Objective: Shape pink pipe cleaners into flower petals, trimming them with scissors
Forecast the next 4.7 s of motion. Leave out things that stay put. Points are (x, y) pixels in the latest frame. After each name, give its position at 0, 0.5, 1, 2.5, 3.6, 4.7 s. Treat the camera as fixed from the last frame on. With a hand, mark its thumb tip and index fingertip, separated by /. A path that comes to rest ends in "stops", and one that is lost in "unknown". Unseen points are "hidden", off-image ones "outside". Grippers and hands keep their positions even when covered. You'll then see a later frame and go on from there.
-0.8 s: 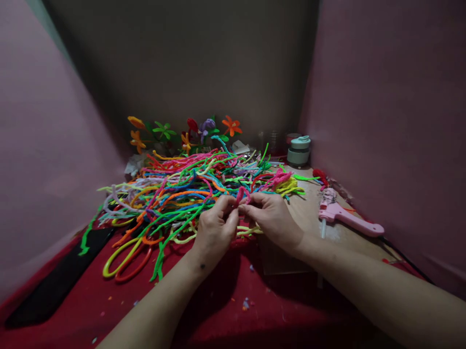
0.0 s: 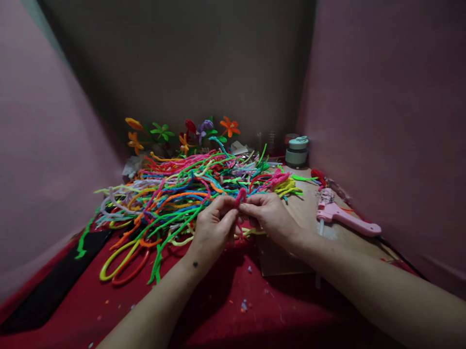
pink pipe cleaner petal: (241, 198) (243, 206) (242, 208) (234, 209) (236, 220) (234, 218)
left hand: (242, 209)/(239, 206) (242, 212)/(245, 214) (240, 214)/(241, 215) (236, 206)/(235, 213) (235, 210)/(229, 224) (233, 206)/(233, 211)
right hand: (237, 204)/(245, 215) (242, 197)/(248, 201) (243, 195)/(248, 200) (231, 219)/(241, 225) (234, 226)/(243, 232) (233, 225)/(241, 229)

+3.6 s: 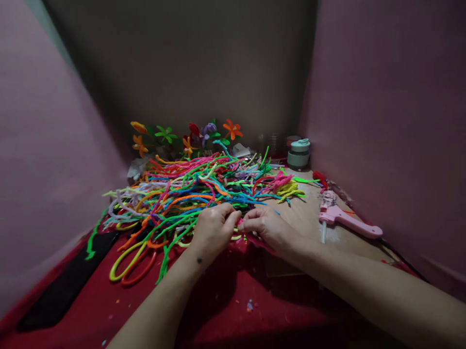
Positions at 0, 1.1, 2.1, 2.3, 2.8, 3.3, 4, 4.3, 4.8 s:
pink pipe cleaner petal: (240, 223) (239, 221) (242, 208) (242, 206) (249, 199) (248, 203) (254, 199) (254, 199) (246, 204)
left hand: (240, 213)/(234, 226) (237, 209)/(238, 214) (242, 217)/(237, 223) (241, 218)/(238, 225) (229, 202)/(229, 209) (253, 216)/(245, 222) (253, 217)/(248, 223) (248, 217)/(247, 225) (249, 210)/(245, 207)
right hand: (239, 229)/(247, 234) (238, 227)/(246, 231) (240, 214)/(245, 220) (240, 213)/(247, 218) (245, 202)/(251, 209) (242, 208)/(246, 211) (252, 195)/(259, 200) (254, 190)/(262, 196) (246, 206)/(249, 209)

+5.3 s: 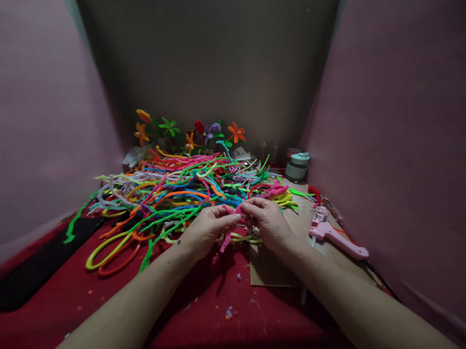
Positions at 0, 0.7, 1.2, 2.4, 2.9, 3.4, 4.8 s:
pink pipe cleaner petal: (236, 211) (237, 211) (236, 212) (237, 210) (238, 212) (244, 207) (244, 207)
left hand: (241, 217)/(238, 219) (242, 216)/(236, 222) (241, 215)/(235, 223) (237, 210)/(235, 216) (233, 210)/(232, 214) (236, 213)/(239, 216) (237, 223)/(237, 239)
right hand: (242, 204)/(244, 210) (241, 206)/(243, 210) (242, 204)/(244, 212) (241, 206)/(242, 214) (237, 214)/(240, 221) (240, 210)/(243, 216) (237, 211)/(241, 216)

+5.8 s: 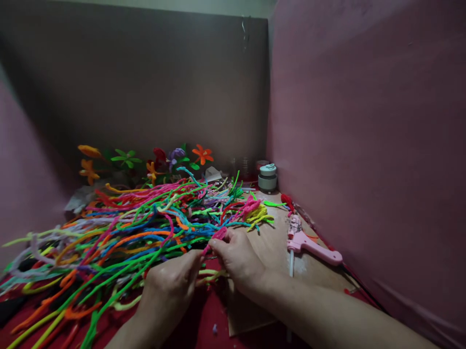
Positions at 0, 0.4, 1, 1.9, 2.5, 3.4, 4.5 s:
pink pipe cleaner petal: (216, 238) (199, 223) (247, 197) (245, 198) (245, 198) hidden hidden
long pink pipe cleaner: hidden hidden hidden hidden hidden (141, 192) (151, 177)
left hand: (204, 263)/(204, 265) (195, 240)/(194, 240) (245, 199)/(242, 202) (237, 203)/(239, 203) (245, 209)/(241, 205) (120, 200)/(125, 201) (133, 174)/(140, 173)
right hand: (211, 243)/(213, 249) (202, 247)/(205, 254) (201, 270)/(219, 281) (198, 271)/(215, 279) (199, 273)/(214, 282) (200, 263)/(214, 281) (198, 269)/(208, 290)

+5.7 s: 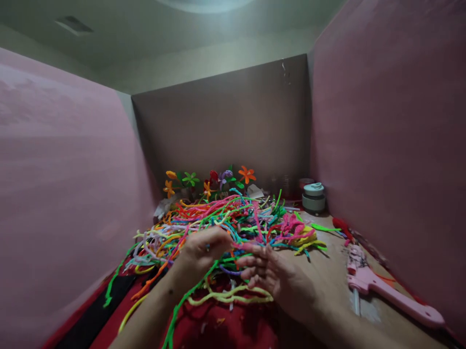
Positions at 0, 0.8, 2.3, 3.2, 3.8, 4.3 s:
long pink pipe cleaner: (251, 242) (253, 277) (241, 289) (246, 316) (263, 282) (256, 271)
left hand: (233, 245)/(233, 250) (226, 299)/(221, 314) (180, 285)/(176, 294) (176, 285)/(158, 267) (255, 307)/(262, 309) (241, 297)/(246, 290)
right hand: (263, 247)/(247, 251) (282, 227)/(274, 228) (282, 230)/(282, 248) (279, 232)/(262, 243) (274, 236)/(260, 244) (268, 246)/(262, 245)

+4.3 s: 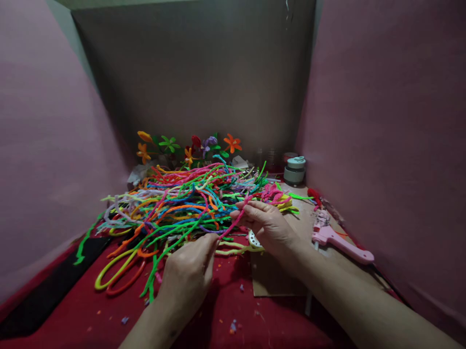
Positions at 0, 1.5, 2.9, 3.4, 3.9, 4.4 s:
long pink pipe cleaner: (232, 228) (220, 226) (178, 310) (178, 282) (227, 219) (201, 214)
scissors with yellow and red handles: (126, 266) (126, 266) hidden hidden hidden (221, 229)
left hand: (217, 250)/(222, 245) (220, 231)/(219, 227) unknown
right hand: (245, 207)/(240, 207) (248, 206)/(246, 206) (238, 226)/(238, 221) (238, 224)/(238, 222) (244, 213)/(247, 210) (247, 213)/(251, 208)

